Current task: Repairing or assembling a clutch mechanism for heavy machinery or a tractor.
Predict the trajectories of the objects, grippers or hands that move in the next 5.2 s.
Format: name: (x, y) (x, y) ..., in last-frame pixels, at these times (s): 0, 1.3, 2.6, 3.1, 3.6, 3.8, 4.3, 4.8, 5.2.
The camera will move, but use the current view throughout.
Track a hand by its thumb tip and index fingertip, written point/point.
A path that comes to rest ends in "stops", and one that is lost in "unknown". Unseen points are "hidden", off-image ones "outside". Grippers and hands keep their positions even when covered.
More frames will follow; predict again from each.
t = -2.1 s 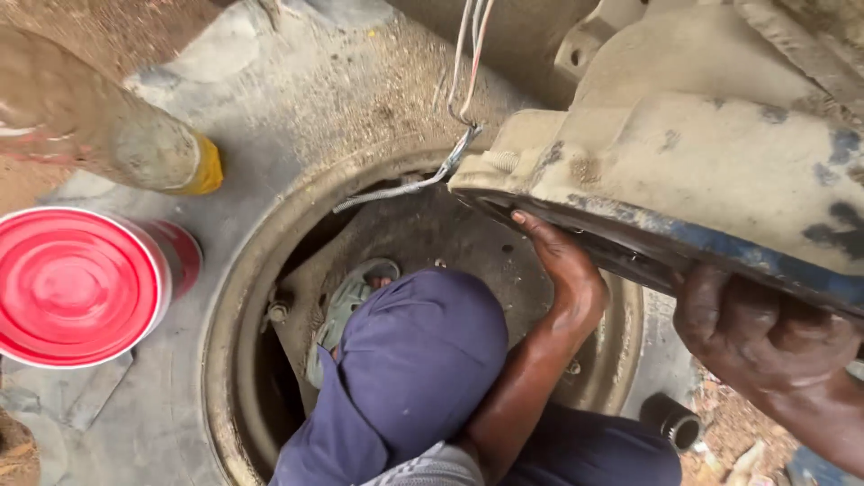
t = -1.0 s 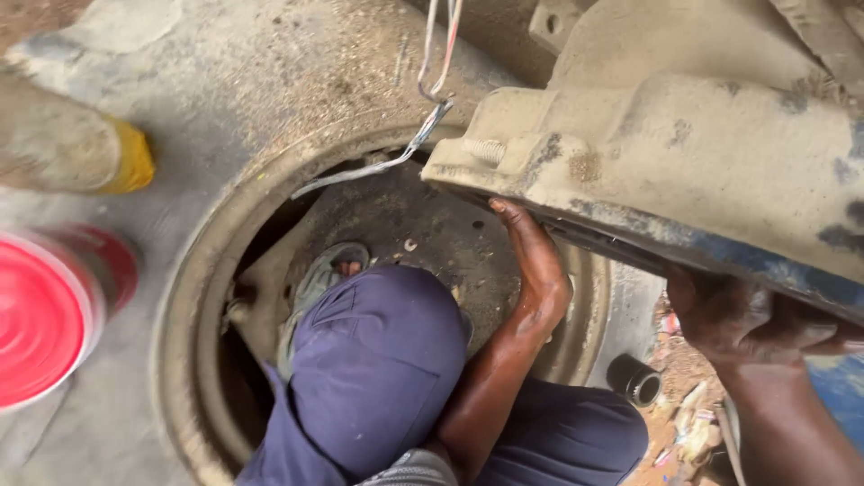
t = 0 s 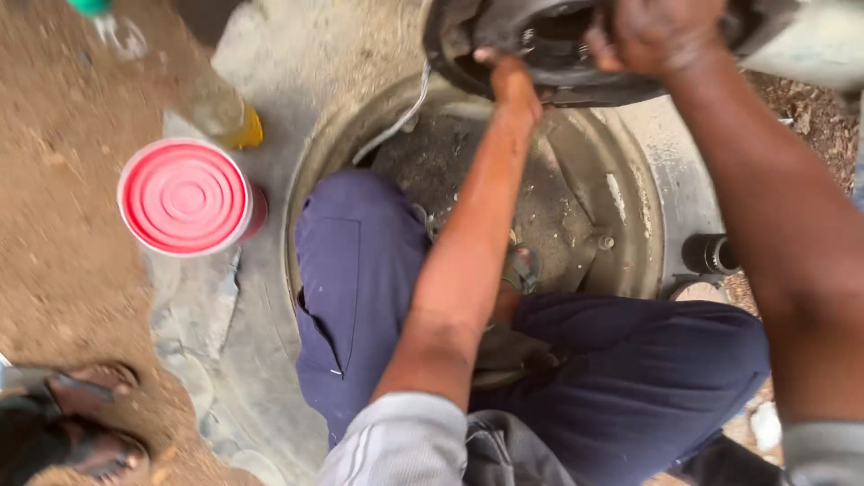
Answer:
round dark metal pressure plate with springs: (567, 32) (589, 65) (593, 80) (602, 93) (611, 76) (613, 75) (615, 58) (622, 39) (592, 40)
left hand: (482, 44)/(509, 58) (546, 23)/(499, 64) (557, 39)/(493, 84) (570, 52)/(508, 95) (574, 51)/(534, 82) (580, 38)/(511, 72) (589, 13)/(552, 29) outside outside
right hand: (606, 28)/(633, 12) (713, 98)/(648, 98) (708, 52)/(674, 72) (691, 82)/(672, 91) (646, 228)/(636, 221) (612, 243)/(598, 229) (660, 143)/(672, 122) (637, 24)/(645, 28) (636, 31)/(646, 32)

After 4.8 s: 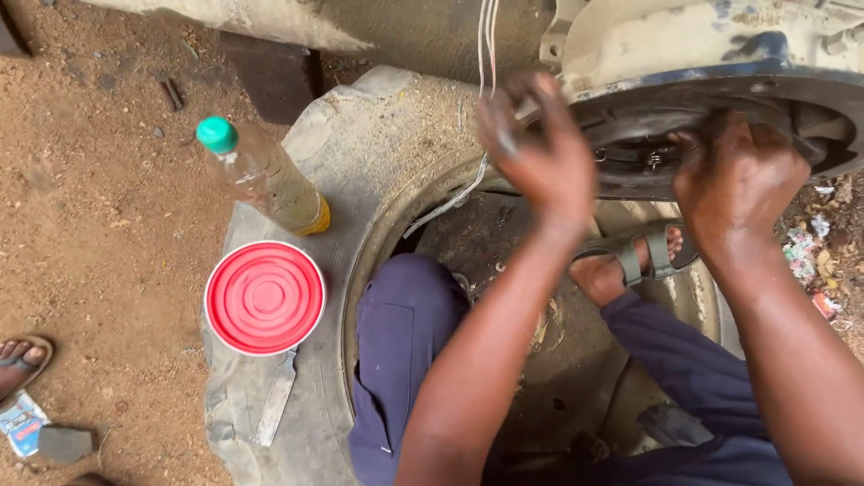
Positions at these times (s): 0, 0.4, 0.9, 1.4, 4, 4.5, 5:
round dark metal pressure plate with springs: (682, 146) (648, 142) (652, 143) (651, 145) hidden hidden hidden
small threaded metal bolt: hidden hidden hidden hidden (481, 79) (464, 68) (472, 81)
left hand: (548, 78)/(542, 100) (560, 52)/(562, 61) (524, 100)/(526, 86) (519, 104)/(515, 103) (438, 88)/(494, 89) (434, 73)/(483, 77) (439, 84)/(475, 80)

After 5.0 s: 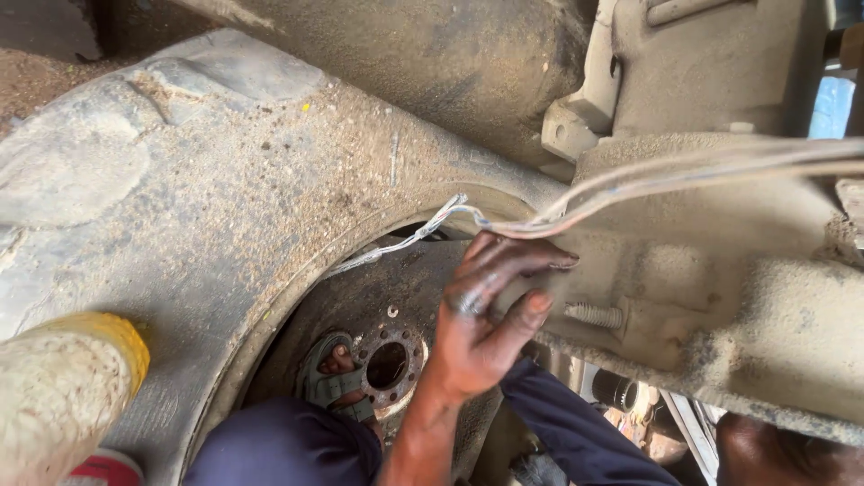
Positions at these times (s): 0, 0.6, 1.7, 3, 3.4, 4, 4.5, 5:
round dark metal pressure plate with springs: hidden (739, 330) (854, 400) (739, 296) (714, 296) (713, 298) (722, 304) (731, 311)
left hand: (537, 301)/(575, 280) (574, 243)/(580, 243) (595, 286)/(584, 238) (585, 284)/(568, 240) (514, 278)/(559, 241) (540, 312)/(570, 270) (547, 312)/(596, 275) (549, 318)/(594, 268)

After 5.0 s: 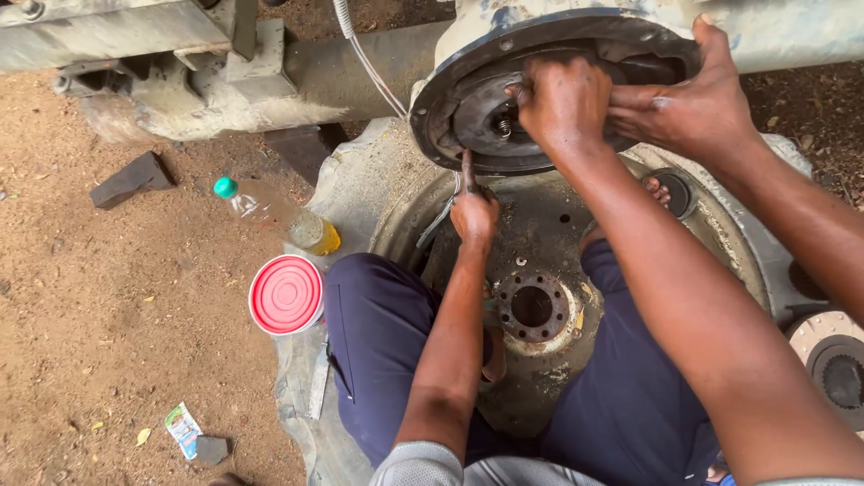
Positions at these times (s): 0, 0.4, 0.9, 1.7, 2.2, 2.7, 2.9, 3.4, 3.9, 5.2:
round dark metal pressure plate with springs: (529, 115) (534, 111) (528, 107) (538, 107) (546, 107) (536, 112) (536, 116) (539, 113) (544, 108) (548, 111)
left hand: (484, 192)/(460, 148) (469, 177)/(452, 167) (483, 110)/(433, 50) (475, 93)/(424, 65) (473, 94)/(428, 63) (474, 96)/(418, 55) (484, 105)/(417, 56) (457, 104)/(413, 64) (464, 95)/(424, 67) (507, 101)/(402, 111)
right hand: (511, 87)/(530, 91) (518, 83)/(531, 83) (523, 98)/(529, 89) (569, 224)/(574, 218) (634, 151)/(654, 113) (619, 128)/(638, 95) (623, 123)/(623, 106) (618, 125)/(611, 118) (620, 121)/(650, 99) (652, 108)/(647, 96)

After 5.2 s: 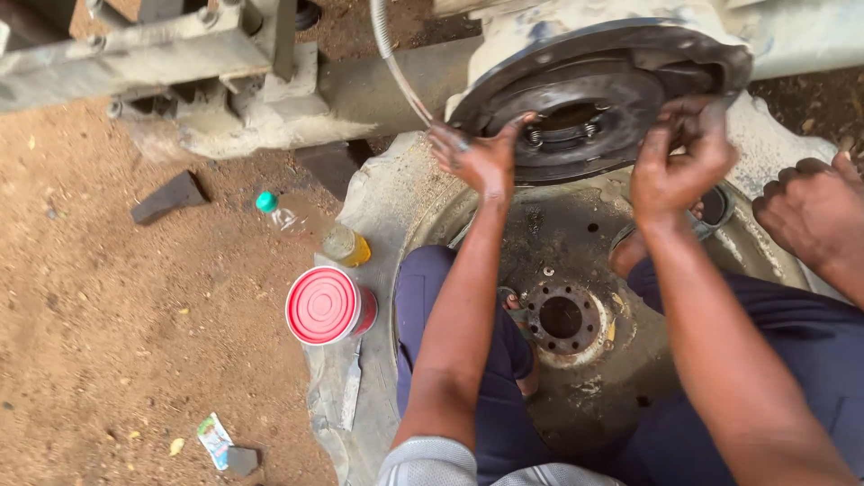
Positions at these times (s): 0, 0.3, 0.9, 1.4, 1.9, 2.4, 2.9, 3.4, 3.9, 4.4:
round dark metal pressure plate with springs: (570, 121) (559, 111) (540, 111) (538, 111) (548, 120) (524, 103) (563, 87) (535, 96) (544, 106) (519, 111)
left hand: (527, 112)/(423, 123) (520, 109)/(431, 115) (436, 81)/(443, 69) (436, 125)/(441, 123) (431, 150)/(445, 126) (392, 130)/(404, 113) (432, 122)/(435, 114) (430, 123)/(433, 119) (430, 125)/(432, 124) (427, 125)/(427, 124)
right hand: (677, 117)/(671, 106) (525, 67)/(563, 5) (569, 70)/(577, 7) (542, 91)/outside (538, 93)/outside (492, 72)/outside (541, 134)/(510, 93) (451, 180)/(474, 106) (511, 158)/(481, 97) (523, 75)/outside

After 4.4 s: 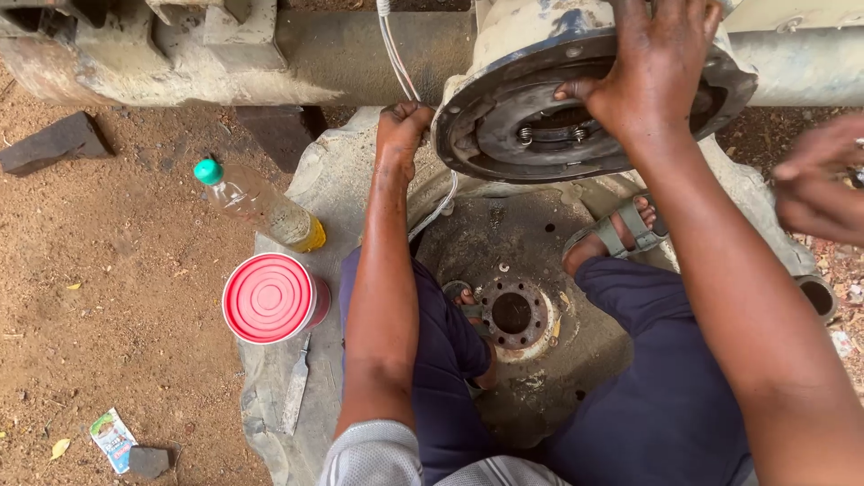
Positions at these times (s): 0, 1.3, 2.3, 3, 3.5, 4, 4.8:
round dark metal pressure plate with springs: (558, 121) hidden (583, 122) (581, 117) (577, 109) (580, 122) (578, 117)
small threaded metal bolt: hidden (400, 138) hidden (435, 185) (506, 155) (501, 193) (483, 195)
left hand: (432, 117)/(432, 116) (410, 100)/(427, 127) (484, 102)/(444, 58) (464, 149)/(446, 150) (501, 164)/(473, 143) (489, 177)/(482, 149) (437, 175)/(484, 148)

